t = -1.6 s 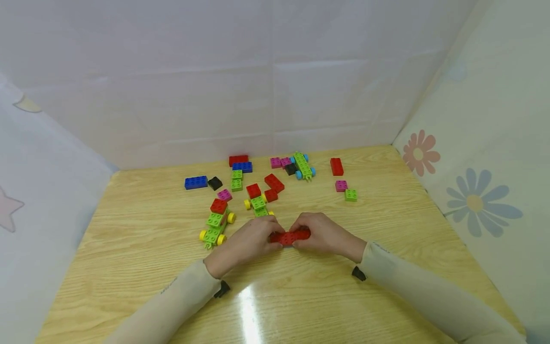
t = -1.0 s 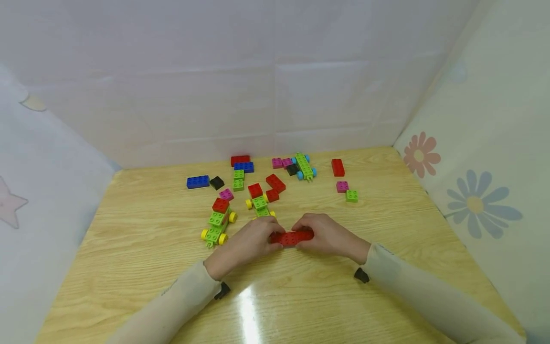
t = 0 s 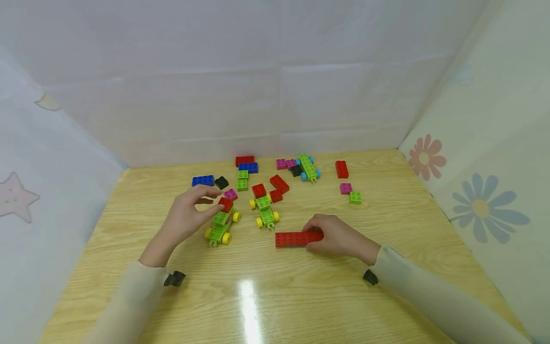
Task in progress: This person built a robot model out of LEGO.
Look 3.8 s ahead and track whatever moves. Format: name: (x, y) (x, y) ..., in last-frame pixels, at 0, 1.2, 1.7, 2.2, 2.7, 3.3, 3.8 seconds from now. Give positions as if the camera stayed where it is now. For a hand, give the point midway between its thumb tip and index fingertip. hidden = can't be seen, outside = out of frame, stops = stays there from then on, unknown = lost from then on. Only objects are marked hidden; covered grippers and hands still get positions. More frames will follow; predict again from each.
long red brick assembly: (299, 239) (294, 228) (265, 218) (261, 215) stops
green car base with yellow wheels: (222, 223) (231, 235) (240, 240) stops
left hand: (217, 203) (224, 216) (232, 221) (232, 223) (232, 223) (230, 218) (229, 219)
right hand: (298, 241) (292, 230) (269, 218) (260, 216) (257, 216) stops

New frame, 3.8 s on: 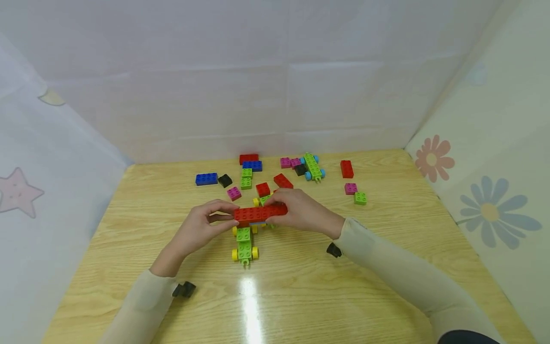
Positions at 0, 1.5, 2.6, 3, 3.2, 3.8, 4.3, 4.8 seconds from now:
long red brick assembly: (260, 213) (260, 214) (232, 202) stops
green car base with yellow wheels: (245, 240) (243, 240) (220, 230) stops
green car base with yellow wheels: (266, 202) (266, 202) (268, 208) (269, 211) (267, 213) (261, 217) (257, 220) (257, 220)
left hand: (231, 217) (229, 218) (204, 207) stops
right hand: (258, 215) (262, 213) (258, 188) (257, 192) (256, 194) (252, 199) (249, 200) (244, 195)

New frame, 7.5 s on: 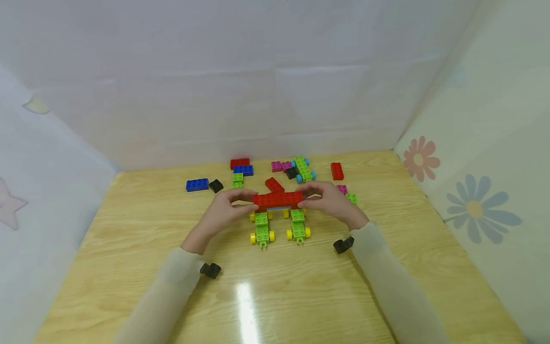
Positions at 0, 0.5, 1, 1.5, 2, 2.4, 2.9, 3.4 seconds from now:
right hand: (289, 198) (292, 199) (292, 199) (293, 199) (295, 199) (296, 200) (310, 186) (297, 169)

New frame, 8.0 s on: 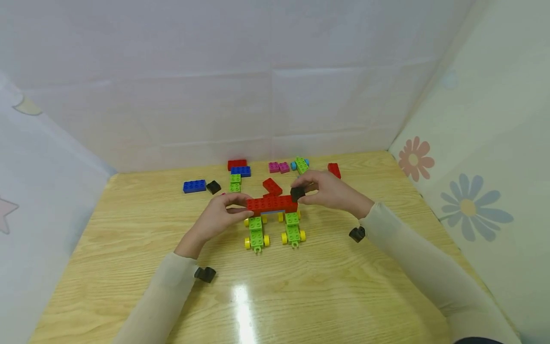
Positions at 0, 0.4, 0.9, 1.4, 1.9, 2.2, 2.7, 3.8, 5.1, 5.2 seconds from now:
blue rectangular brick: (194, 186) (194, 186) (194, 186) (194, 186) (194, 186) (194, 186) (194, 186) hidden (180, 187) (181, 187)
left hand: (245, 208) (245, 208) (245, 208) (245, 208) (245, 208) (245, 208) (237, 207) (206, 177) (207, 186) (207, 187)

